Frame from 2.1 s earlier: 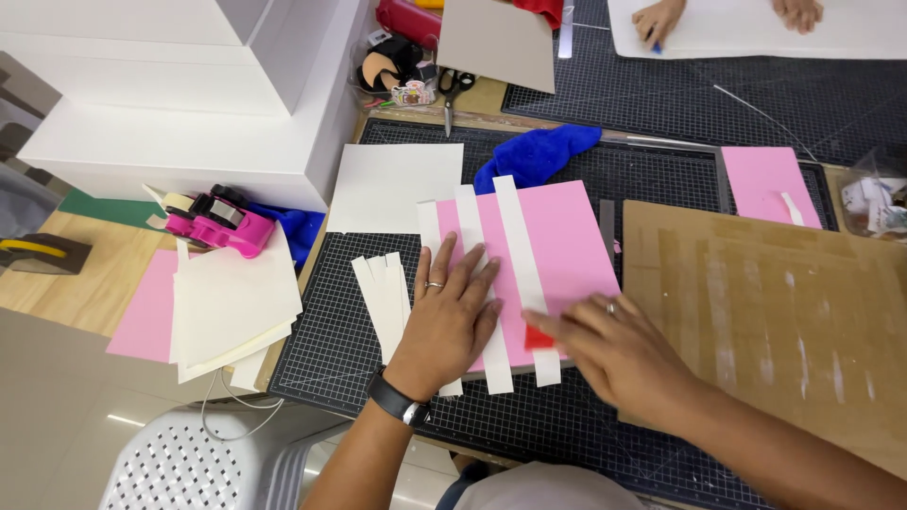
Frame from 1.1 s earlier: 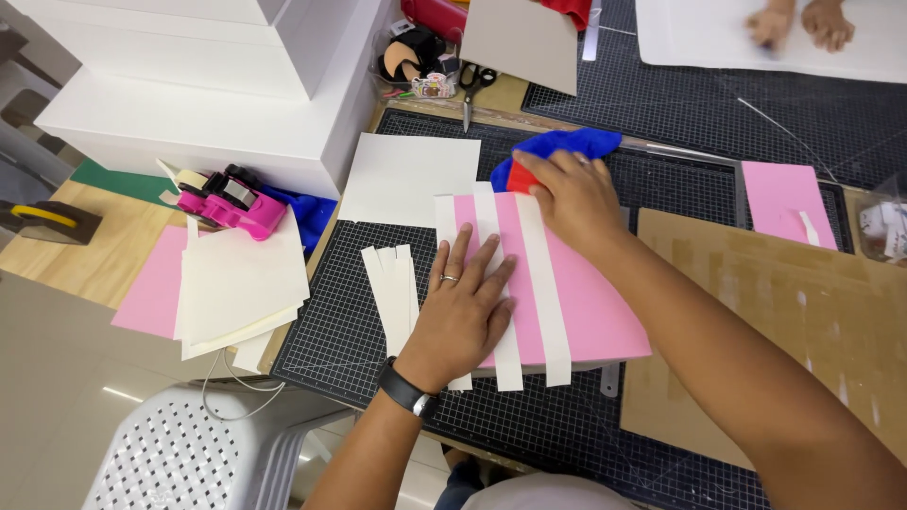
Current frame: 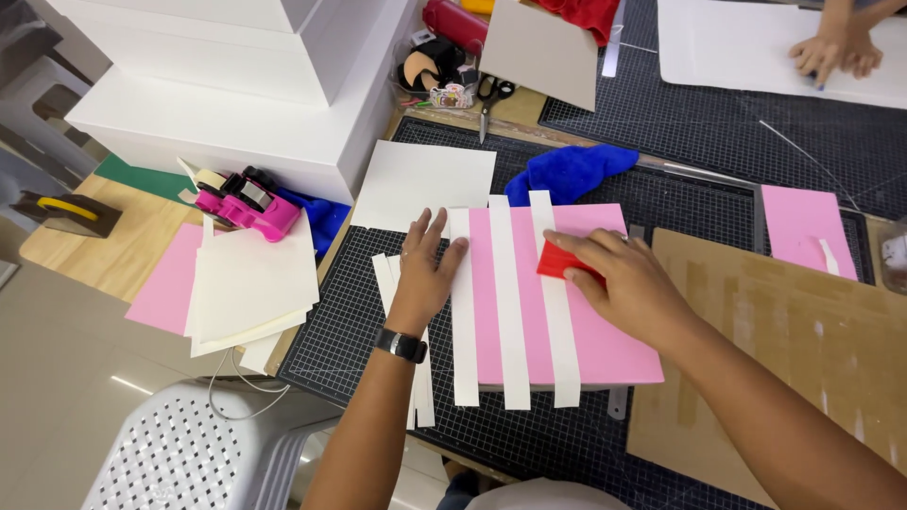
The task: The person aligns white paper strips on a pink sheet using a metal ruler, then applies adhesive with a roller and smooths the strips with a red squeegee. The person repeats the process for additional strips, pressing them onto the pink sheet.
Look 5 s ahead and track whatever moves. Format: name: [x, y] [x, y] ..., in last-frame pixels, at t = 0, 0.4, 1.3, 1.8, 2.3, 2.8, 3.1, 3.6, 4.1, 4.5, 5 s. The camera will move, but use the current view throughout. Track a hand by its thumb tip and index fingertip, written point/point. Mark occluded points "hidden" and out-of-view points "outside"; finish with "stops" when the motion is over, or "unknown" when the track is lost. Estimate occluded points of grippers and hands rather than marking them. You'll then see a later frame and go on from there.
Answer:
red squeegee: [560, 261] [548, 191] [568, 225] [583, 317] [581, 351] [559, 357] [553, 369] [554, 372] [556, 287] [541, 188] [547, 178]
right hand: [569, 272]/[551, 238] [555, 208]/[544, 175] [579, 243]/[565, 209] [598, 339]/[579, 307] [600, 368]/[577, 341] [582, 362]/[557, 349] [575, 363]/[550, 364] [574, 363]/[546, 368] [571, 298]/[553, 276] [550, 201]/[538, 168] [557, 197]/[544, 162]

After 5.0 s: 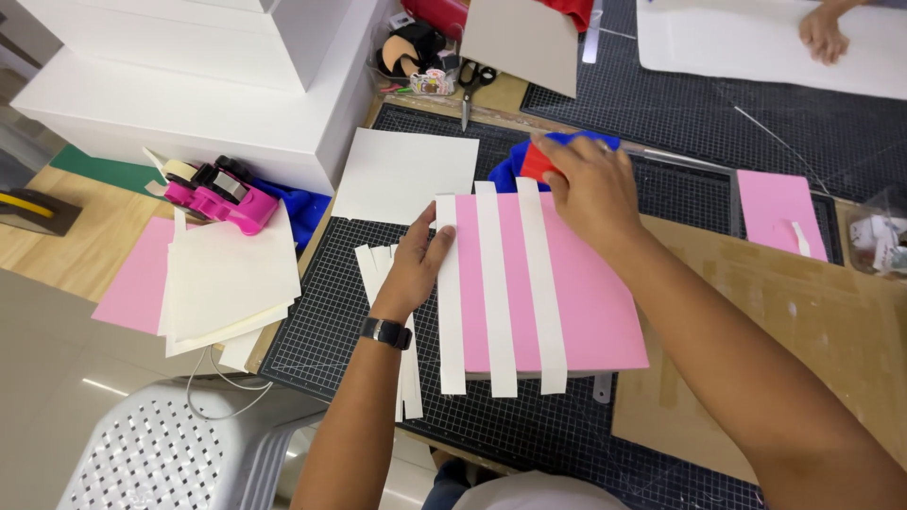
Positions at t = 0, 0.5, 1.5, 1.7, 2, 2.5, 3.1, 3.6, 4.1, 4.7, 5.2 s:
red squeegee: [537, 162] [530, 170] [574, 231] [729, 471] [781, 403] [738, 462] [659, 407] stops
metal ruler: [602, 387] [602, 387] [602, 387] [602, 387] [602, 387] [602, 387] hidden hidden hidden [705, 289] [584, 292]
left hand: [452, 223]/[434, 204] [452, 222]/[434, 205] [465, 223]/[446, 202] [460, 223]/[450, 200] [460, 223]/[455, 198] [458, 216]/[440, 187] [492, 214]/[500, 179] [531, 206]/[536, 188] [517, 199]/[544, 195] [514, 206]/[540, 193] [526, 212]/[542, 195]
right hand: [547, 181]/[533, 145] [538, 187]/[523, 151] [547, 239]/[525, 210] [580, 374]/[541, 349] [684, 376]/[704, 344] [610, 375]/[629, 359] [595, 364]/[630, 360] [593, 374]/[624, 383] [596, 382]/[618, 373] [704, 393]/[713, 380] [598, 409]/[606, 384]

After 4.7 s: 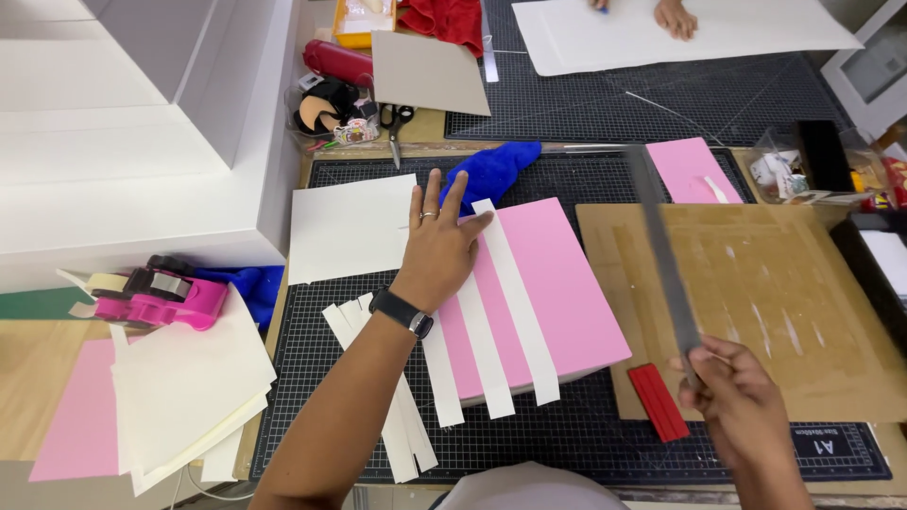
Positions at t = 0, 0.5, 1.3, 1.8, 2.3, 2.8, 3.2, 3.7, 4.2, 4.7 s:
metal ruler: [665, 262] [562, 297] [549, 306] [546, 310] [547, 309] [546, 310] [545, 311] [546, 310] stops
left hand: [471, 233]/[491, 215] [484, 236]/[494, 217] [505, 248]/[514, 230] [504, 250]/[510, 233] [505, 250]/[510, 233] [504, 249]/[510, 231] [504, 250]/[508, 231] [504, 248]/[508, 231] [537, 296]/[527, 257] [543, 305]/[527, 258]
right hand: [694, 358]/[698, 343] [609, 405]/[608, 378] [588, 411]/[588, 357] [585, 416]/[585, 359] [587, 417]/[585, 360] [587, 416]/[585, 360] [584, 416]/[582, 360] [615, 380]/[615, 331] [549, 280]/[537, 262] [548, 282]/[534, 264]

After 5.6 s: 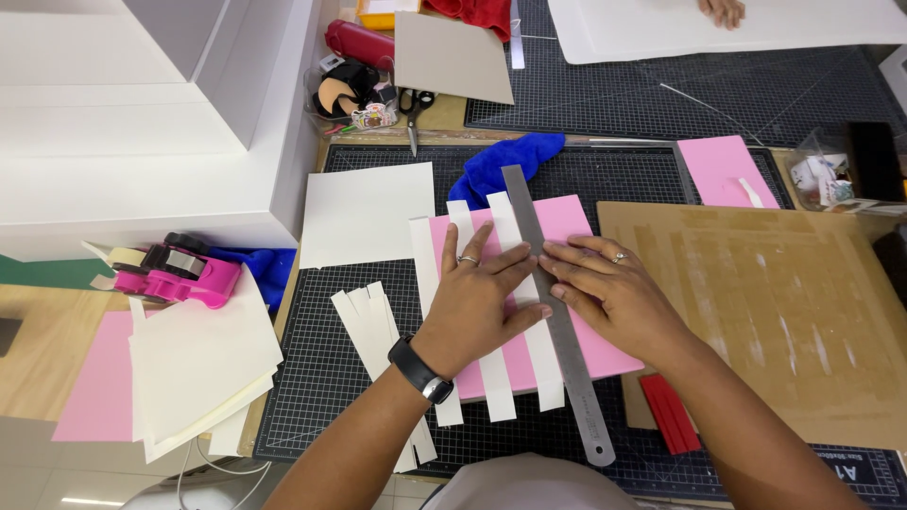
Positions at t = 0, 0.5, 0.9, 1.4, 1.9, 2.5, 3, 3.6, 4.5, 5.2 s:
metal ruler: [557, 315] [557, 313] [556, 293] stops
white paper strip: hidden hidden hidden hidden hidden hidden [833, 413] [739, 302] outside outside
left hand: [547, 311]/[535, 260] [543, 306]/[533, 255] [386, 262]/[382, 234] [382, 335]/[373, 285] [378, 320]/[371, 301] outside [865, 327]/[845, 330] [712, 312]/[703, 298] [627, 301]/[641, 283] outside
right hand: [555, 289]/[543, 269] [556, 287]/[543, 265] [626, 289]/[609, 252] [689, 302]/[671, 267] [767, 324]/[746, 286] outside [825, 458]/[796, 446] [765, 365]/[755, 359] outside outside

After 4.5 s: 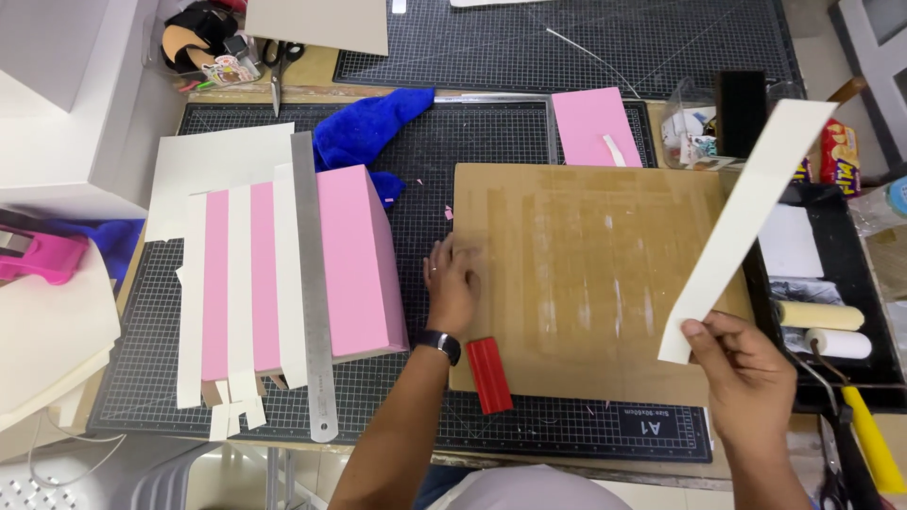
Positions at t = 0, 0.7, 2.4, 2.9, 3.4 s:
white paper strip: [743, 229] outside hidden hidden [789, 407]
blue cloth: [366, 127] [366, 127] [349, 154] [365, 146] [374, 144]
left hand: [466, 276]/[482, 257] [716, 508]/outside [372, 150]/[373, 151] [380, 144]/[386, 142] [445, 146]/[419, 140]
right hand: [691, 328]/[697, 317] outside unknown

